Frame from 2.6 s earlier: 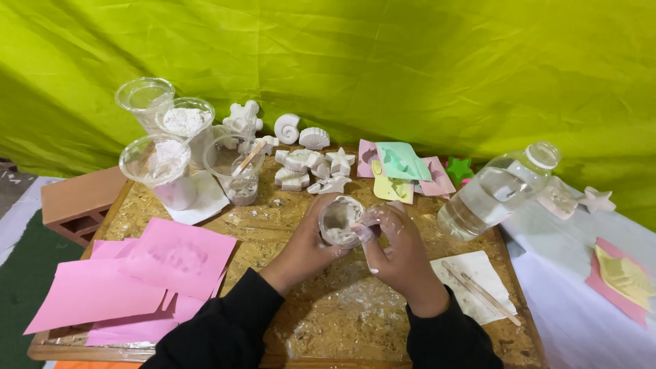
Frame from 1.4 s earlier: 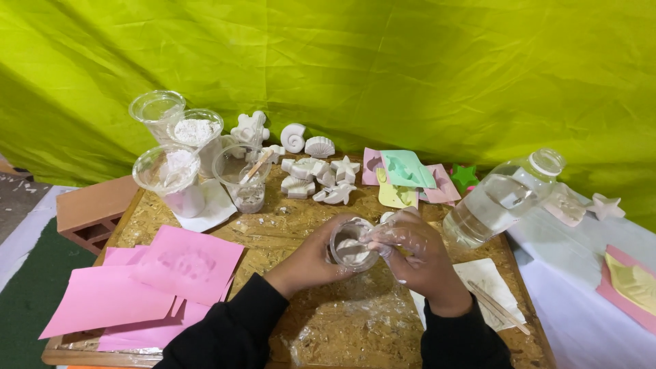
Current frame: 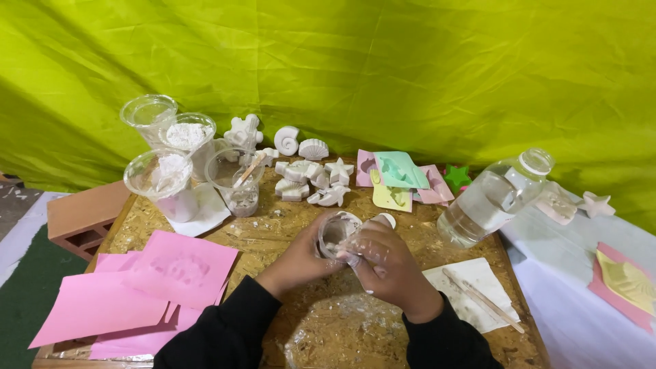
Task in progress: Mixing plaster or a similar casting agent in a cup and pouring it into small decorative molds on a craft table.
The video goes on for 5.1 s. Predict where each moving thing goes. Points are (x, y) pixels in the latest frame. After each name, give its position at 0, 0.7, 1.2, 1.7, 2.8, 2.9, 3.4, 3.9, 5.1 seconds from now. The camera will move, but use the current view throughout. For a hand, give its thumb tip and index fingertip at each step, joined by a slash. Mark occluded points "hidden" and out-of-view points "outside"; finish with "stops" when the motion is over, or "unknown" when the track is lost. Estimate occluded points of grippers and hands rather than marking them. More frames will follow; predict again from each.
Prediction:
small clear cup of wet plaster: (338, 237) (342, 240) (340, 238) (340, 237) (325, 219) (327, 219) (314, 212) (307, 208) (343, 232)
plaster-coated stirring stick: (338, 248) (351, 238) (351, 243) (346, 246) (349, 198) (351, 199) (329, 201) hidden (346, 239)
square pink silicone mold: (366, 168) (366, 168) (366, 168) (366, 168) (363, 173) (366, 174) (387, 140) (367, 278) (353, 292)
left hand: (349, 264)/(350, 218) (353, 269)/(351, 216) (350, 268)/(350, 219) (349, 266)/(350, 218) (347, 241)/(324, 198) (348, 241)/(328, 199) (343, 229)/(314, 191) (337, 226)/(309, 187) (352, 260)/(346, 212)
right hand: (346, 254)/(342, 247) (361, 237)/(361, 239) (359, 238)/(356, 237) (353, 240)/(354, 244) (371, 163)/(366, 168) (381, 159)/(372, 162) (405, 144)/(403, 138) (366, 256)/(353, 249) (355, 255)/(349, 245)

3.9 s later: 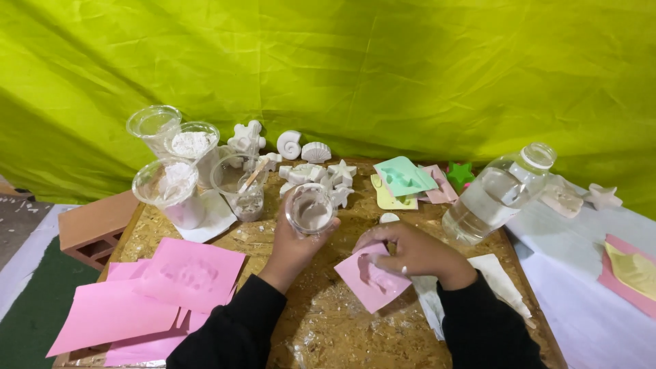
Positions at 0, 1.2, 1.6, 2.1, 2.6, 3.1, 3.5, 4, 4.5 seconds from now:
small clear cup of wet plaster: (310, 209) (346, 232) (348, 232) (347, 233) (350, 237) (351, 240) (347, 236) (350, 236) (351, 240)
square pink silicone mold: (372, 277) (359, 291) stops
left hand: (340, 226)/(311, 188) (357, 259)/(349, 212) (349, 253)/(356, 212) (360, 255)/(358, 226) (356, 252)/(355, 216) (352, 263)/(357, 220) (359, 255)/(356, 222) (361, 258)/(358, 219) (362, 260)/(356, 219)
right hand: (370, 255)/(357, 248) (359, 254)/(352, 244) (375, 234)/(365, 231) (366, 250)/(355, 245) (374, 246)/(366, 240) (378, 244)/(362, 239) (373, 244)/(362, 237) (375, 238)/(368, 237) (382, 242)/(369, 236)

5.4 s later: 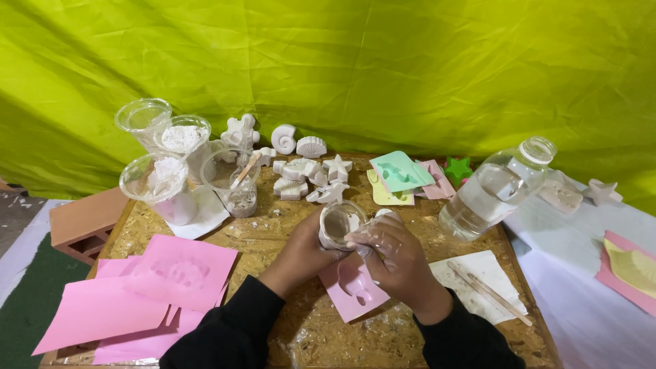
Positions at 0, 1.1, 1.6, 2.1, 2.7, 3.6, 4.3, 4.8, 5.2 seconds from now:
small clear cup of wet plaster: (341, 225) (340, 237) (341, 235) (345, 242) (346, 236) (339, 239) (338, 239) (344, 244) (343, 242)
plaster-coated stirring stick: (346, 232) (345, 247) (345, 248) (351, 240) (369, 226) (356, 241) (350, 251) (349, 249) (346, 253)
left hand: (352, 253)/(350, 214) (354, 259)/(352, 219) (355, 256)/(352, 218) (358, 257)/(356, 222) (355, 259)/(352, 214) (357, 258)/(352, 221) (359, 260)/(355, 222) (360, 263)/(359, 226) (357, 266)/(357, 225)
right hand: (358, 242)/(349, 239) (359, 263)/(358, 254) (359, 268)/(352, 261) (367, 247)/(361, 244) (393, 228)/(388, 222) (378, 261)/(368, 255) (356, 258)/(352, 256) (363, 252)/(360, 252) (365, 259)/(355, 256)

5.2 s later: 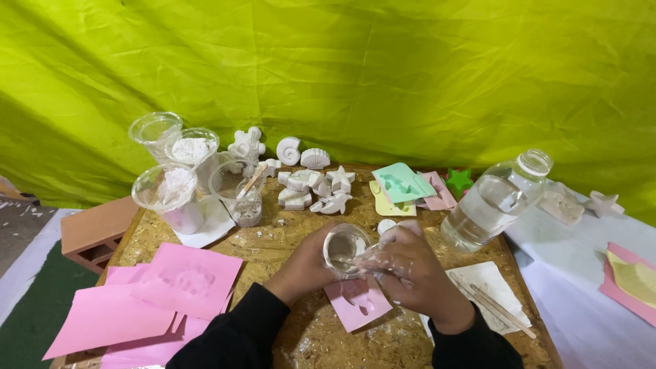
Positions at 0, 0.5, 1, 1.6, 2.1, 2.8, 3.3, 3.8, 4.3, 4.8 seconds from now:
plaster-coated stirring stick: (350, 260) (361, 258) (347, 259) (354, 255) (364, 245) (347, 260) (353, 264) (350, 268) (351, 261) (351, 257)
left hand: (361, 274)/(361, 234) (364, 265)/(357, 236) (361, 268)/(353, 226) (359, 266)/(355, 230) (363, 268)/(365, 230) (361, 261)/(357, 228) (359, 263)/(357, 232) (356, 270)/(354, 226) (354, 266)/(353, 223) (355, 261)/(349, 221)
right hand: (368, 267)/(359, 264) (374, 254)/(367, 255) (350, 273)/(350, 267) (360, 272)/(356, 265) (372, 251)/(371, 251) (362, 265)/(353, 264) (366, 264)/(356, 261) (362, 284)/(353, 268) (363, 278)/(354, 264) (361, 277)/(352, 264)

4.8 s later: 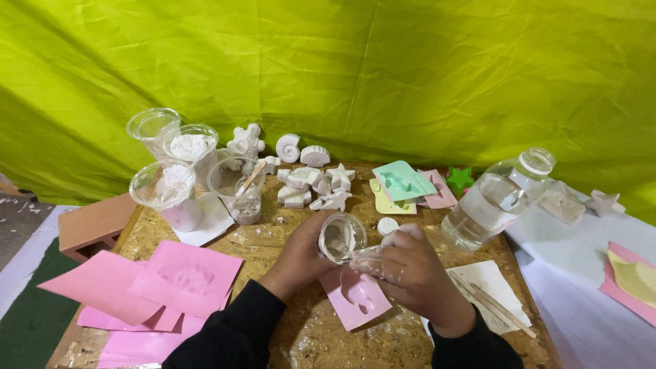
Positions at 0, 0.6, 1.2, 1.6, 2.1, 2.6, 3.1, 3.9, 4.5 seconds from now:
left hand: (354, 258)/(349, 218) (353, 258)/(349, 217) (360, 255)/(357, 222) (357, 258)/(351, 221) (355, 257)/(352, 227) (354, 265)/(346, 227) (346, 265)/(357, 226) stops
right hand: (360, 275)/(352, 262) (364, 269)/(360, 257) (366, 259)/(361, 252) (370, 268)/(361, 264) (361, 284)/(349, 269) (362, 269)/(354, 257) (370, 251)/(358, 244) (360, 270)/(349, 261) (358, 263)/(350, 251)

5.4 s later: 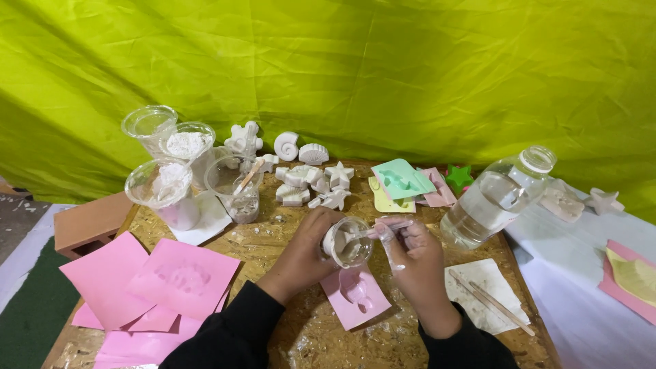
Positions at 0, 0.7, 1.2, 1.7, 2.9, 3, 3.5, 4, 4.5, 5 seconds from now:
small clear cup of wet plaster: (347, 242) (346, 246) (347, 252) (345, 252) (349, 253) (344, 252) (343, 246) (344, 249) (347, 253) (348, 257)
plaster-coated stirring stick: (365, 234) (351, 249) (352, 255) (352, 255) (361, 242) (360, 246) (362, 250) (359, 258) (370, 268) (378, 279)
left hand: (352, 255)/(351, 220) (353, 263)/(353, 227) (357, 269)/(358, 233) (359, 272)/(359, 232) (340, 267)/(353, 225) (333, 263)/(347, 219) (322, 255)/(339, 215) (336, 231)/(341, 219) (340, 237)/(343, 225) (342, 239)/(346, 228)
right hand: (380, 232)/(378, 225) (366, 258)/(366, 252) (362, 262)/(356, 262) (356, 262)/(354, 262) (370, 245)/(367, 243) (368, 250)/(366, 249) (369, 254)/(367, 247) (368, 261)/(366, 253) (385, 292)/(375, 270) (403, 307)/(398, 294)

